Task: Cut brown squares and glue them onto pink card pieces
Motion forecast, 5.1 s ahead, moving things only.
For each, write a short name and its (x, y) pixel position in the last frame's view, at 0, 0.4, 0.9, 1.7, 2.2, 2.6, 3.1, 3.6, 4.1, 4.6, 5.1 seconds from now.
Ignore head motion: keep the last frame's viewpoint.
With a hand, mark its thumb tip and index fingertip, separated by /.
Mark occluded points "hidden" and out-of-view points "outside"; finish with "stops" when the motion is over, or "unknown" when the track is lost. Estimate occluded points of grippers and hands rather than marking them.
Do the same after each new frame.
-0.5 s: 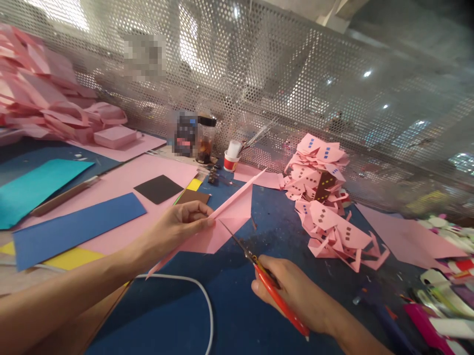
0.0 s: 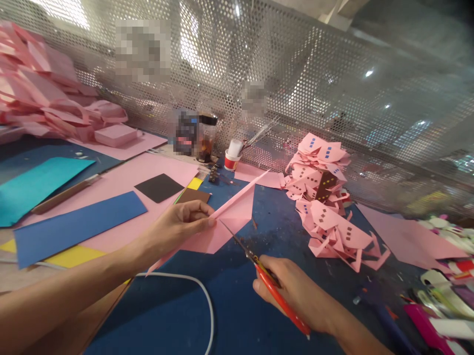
folded pink card piece: (221, 219) (222, 220) (221, 220) (221, 220) (221, 221) (220, 221) (214, 215) (221, 225) (234, 246) (265, 277) (263, 277)
scissors with red and yellow handles: (264, 275) (263, 275) (264, 274) (263, 273) (262, 272) (262, 273) (276, 269) (280, 216) stops
left hand: (217, 221)/(213, 222) (220, 222)/(215, 223) (219, 221)/(215, 222) (220, 222)/(215, 223) (220, 223)/(214, 222) (220, 223)/(214, 223) (216, 213)/(210, 215) (222, 222)/(214, 224) (233, 245)/(224, 245) (272, 271)/(260, 271) (260, 266)/(263, 266)
right hand: (259, 282)/(272, 290) (260, 282)/(273, 290) (262, 283)/(272, 293) (266, 284)/(272, 293) (265, 283)/(274, 292) (263, 281)/(273, 290) (276, 277)/(283, 285) (279, 222)/(282, 216) (291, 233)/(291, 233) (279, 299)/(278, 297) (277, 293)/(274, 295)

